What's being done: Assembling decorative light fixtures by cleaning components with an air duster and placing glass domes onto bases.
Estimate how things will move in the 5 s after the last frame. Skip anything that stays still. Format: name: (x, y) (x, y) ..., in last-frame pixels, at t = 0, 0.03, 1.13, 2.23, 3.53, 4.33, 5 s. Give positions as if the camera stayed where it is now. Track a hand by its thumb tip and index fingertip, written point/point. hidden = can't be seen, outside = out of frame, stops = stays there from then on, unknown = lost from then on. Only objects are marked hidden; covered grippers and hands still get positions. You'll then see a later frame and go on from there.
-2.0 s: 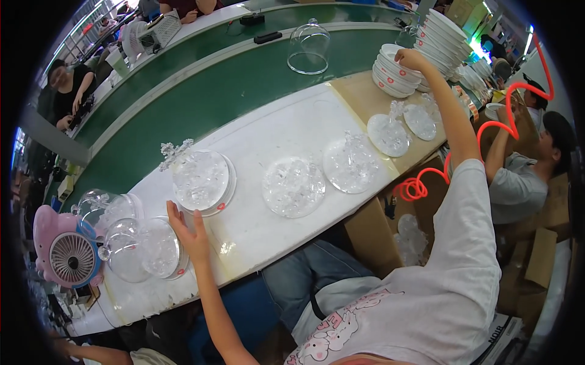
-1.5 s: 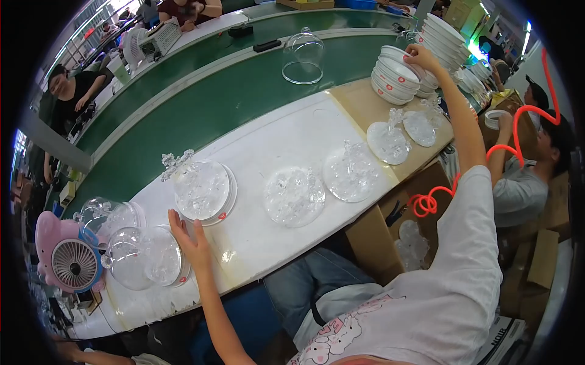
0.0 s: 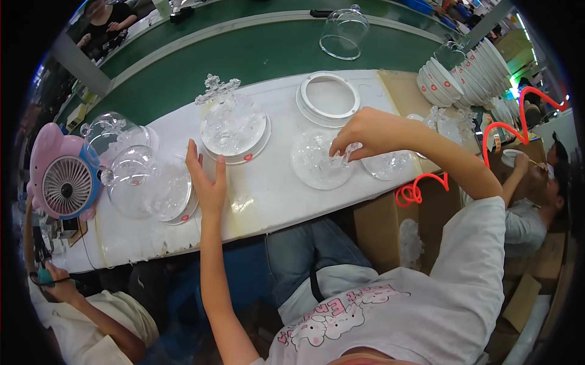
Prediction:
white ring base: (328, 99) (328, 99) (313, 121) (312, 123) (310, 123) stops
crystal snowflake ornament on disc: (324, 159) (323, 160) (320, 80) (315, 105) (314, 108) (309, 110) (309, 110)
clear glass dome with knob: (345, 34) (345, 34) (345, 34) (345, 34) (345, 34) (294, 37) (175, 100)
left hand: (221, 156)/(192, 141) (220, 157)/(193, 141) (314, 143)/(311, 124) (311, 146)/(295, 123) (308, 146)/(291, 125) (308, 159)/(302, 137) (202, 189)/(193, 178)
right hand: (354, 162)/(338, 155) (353, 162)/(337, 153) (343, 51)/(338, 45) (317, 73)/(315, 68) (307, 83)/(306, 76) (288, 10)/(301, 2) (192, 27)/(204, 17)

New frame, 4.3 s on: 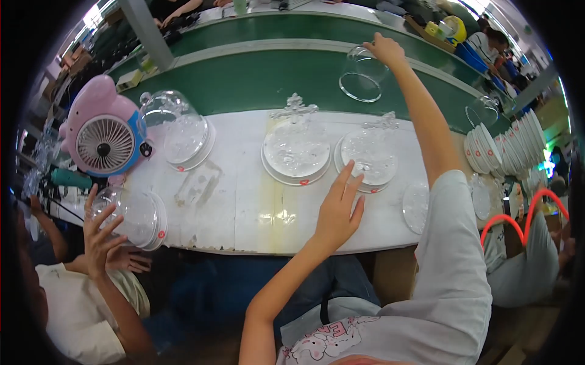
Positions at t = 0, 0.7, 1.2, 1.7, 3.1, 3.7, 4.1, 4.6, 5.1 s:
white base with crystal snowflake ornament: (296, 151) (296, 151) (296, 151) (296, 151) (296, 151) (295, 149) (299, 148) (242, 174) (214, 194)
clear glass dome with knob: (365, 74) (277, 107) (269, 139) (277, 135) (291, 139) (302, 136) (303, 134) (227, 159) (190, 182)
left hand: (357, 197)/(357, 175) (247, 196)/(241, 183) (247, 195)/(237, 180) (247, 195)/(237, 180) (245, 196)/(236, 180) (287, 180)/(247, 131) (293, 177)/(262, 127) (236, 203)/(207, 159) (203, 222)/(166, 171)
right hand: (363, 44)/(375, 39) (296, 41)/(306, 33) (284, 94)/(288, 83) (294, 88)/(294, 78) (288, 93)/(287, 83) (274, 103)/(276, 89) (272, 102)/(274, 86) (230, 145)/(228, 110) (264, 171)/(260, 133)

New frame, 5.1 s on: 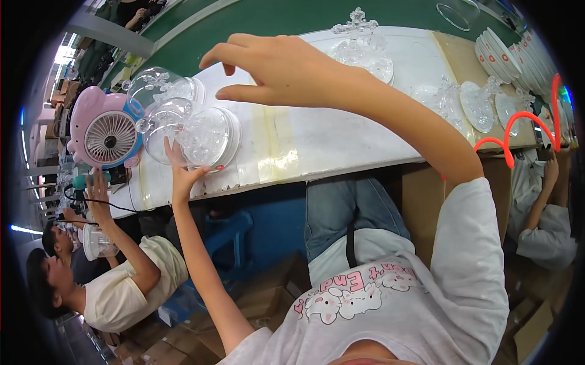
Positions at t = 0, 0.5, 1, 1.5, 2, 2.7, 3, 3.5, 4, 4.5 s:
white ring base: (364, 66) (364, 66) (364, 66) (353, 71) (291, 84) stops
crystal snowflake ornament on disc: (361, 51) (361, 51) (361, 51) (353, 59) (286, 72) stops
white ring base: hidden (498, 53) (500, 51) (501, 52) (499, 30) (387, 38) (383, 68) (379, 76) (380, 80) (383, 82)
crystal snowflake ornament on disc: (439, 100) (439, 100) (439, 100) (439, 100) (439, 100) (439, 100) (439, 100) (414, 57) (383, 65) (387, 66)
left hand: (210, 168)/(169, 134) (196, 186)/(162, 180) (338, 124)/(291, 75) (345, 103)/(313, 44) (292, 137)/(237, 101) (390, 83)/(391, 55) (377, 97)/(385, 87) (380, 105)/(348, 55) (377, 109)/(344, 58) (379, 110)/(350, 61)

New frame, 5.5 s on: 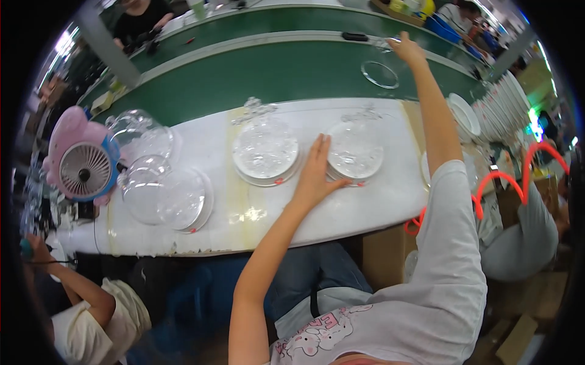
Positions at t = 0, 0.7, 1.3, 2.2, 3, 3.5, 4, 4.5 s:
clear glass dome with knob: (382, 64) (352, 25) (252, 106) (253, 129) (254, 131) (254, 135) stops
left hand: (349, 183)/(327, 136) (348, 180)/(330, 141) (271, 179)/(226, 145) stops
right hand: (385, 38)/(401, 37) outside (246, 49)/(254, 39) (248, 93)/(252, 83) (247, 91)/(251, 83) (253, 98)/(247, 92) (259, 101)/(254, 94) (244, 104)/(246, 97)

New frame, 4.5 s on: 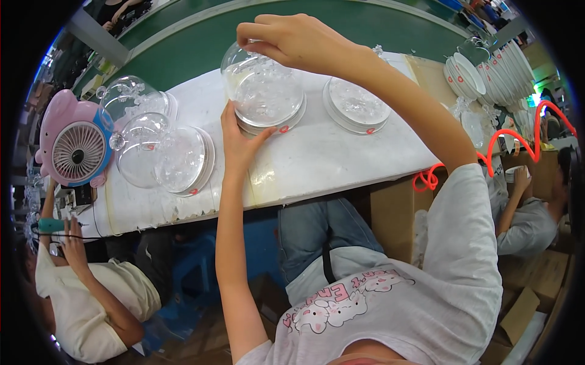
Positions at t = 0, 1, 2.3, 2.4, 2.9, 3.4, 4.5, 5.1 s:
white ring base: (270, 103) (265, 104) (230, 109) stops
crystal snowflake ornament on disc: (267, 91) (261, 91) (224, 98) stops
white ring base: (356, 104) (356, 104) (356, 104) (354, 103) (346, 121) (276, 171) (188, 181) (188, 181)
crystal snowflake ornament on disc: (361, 94) (361, 94) (361, 94) (358, 90) (347, 110) (273, 162) (176, 177) (176, 177)
clear glass dome with knob: (261, 80) (257, 76) (211, 83) stops
white ring base: (467, 74) (467, 74) (460, 73) (458, 71) (471, 55) (358, 56) (328, 106) (328, 106)
crystal snowflake ornament on disc: (445, 123) (445, 123) (445, 123) (445, 123) (445, 123) (445, 123) (445, 123) (436, 116)
left hand: (275, 130)/(232, 101) (265, 135)/(223, 109) (332, 144)/(298, 94) (354, 134)/(318, 76) (349, 152)/(311, 97) (289, 201)/(232, 161) (201, 214)/(148, 211) (329, 142)/(328, 118)
right hand: (248, 47)/(250, 42) (293, 132)/(300, 94) (461, 84)/(464, 78) (460, 82)/(463, 78) (478, 62)/(479, 61) (400, 79)/(390, 73) (455, 72)/(458, 71) (452, 107)/(447, 99)

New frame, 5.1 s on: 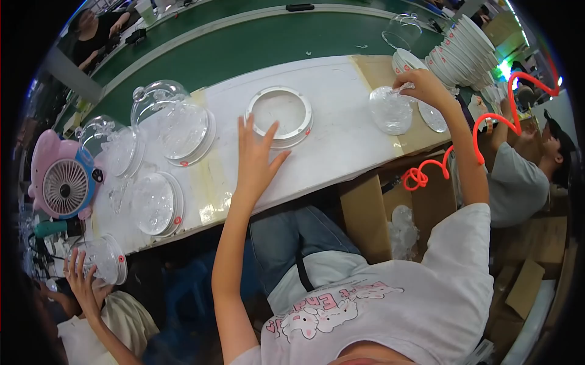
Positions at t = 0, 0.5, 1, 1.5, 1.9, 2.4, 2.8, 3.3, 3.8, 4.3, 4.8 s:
white ring base: (279, 117) (279, 133) (280, 134) (279, 135) (278, 137) (276, 139) (277, 138) (277, 138) (272, 134) (264, 133) (264, 133)
crystal snowflake ornament on disc: (391, 108) (342, 93) (278, 120) (275, 124) (275, 126) (273, 128) (274, 126) (274, 127) (268, 126) (259, 124) (259, 124)
white ring base: (410, 66) (410, 66) (410, 66) (410, 66) (410, 66) (410, 66) (417, 68) (401, 52) (357, 86) (357, 86) (347, 92)
crystal snowflake ornament on disc: (433, 115) (433, 115) (433, 115) (433, 115) (433, 115) (433, 115) (433, 115) (433, 115) (433, 115) (436, 113) (383, 83)
left hand: (284, 151)/(278, 129) (277, 163)/(249, 125) (277, 159)/(244, 122) (277, 161)/(244, 124) (275, 162)/(245, 125) (269, 163)/(243, 127) (271, 162)/(242, 125) (269, 163)/(240, 126) (254, 165)/(234, 127) (255, 181)/(251, 156) (337, 120)/(333, 99)
right hand: (406, 95)/(400, 89) (359, 69)/(358, 61) (283, 86)/(281, 78) (273, 95)/(267, 83) (270, 101)/(270, 90) (279, 92)/(275, 70) (408, 64)/(411, 60) (415, 63)/(413, 60) (378, 122)/(371, 124) (449, 97)/(451, 91) (401, 59)/(400, 53)

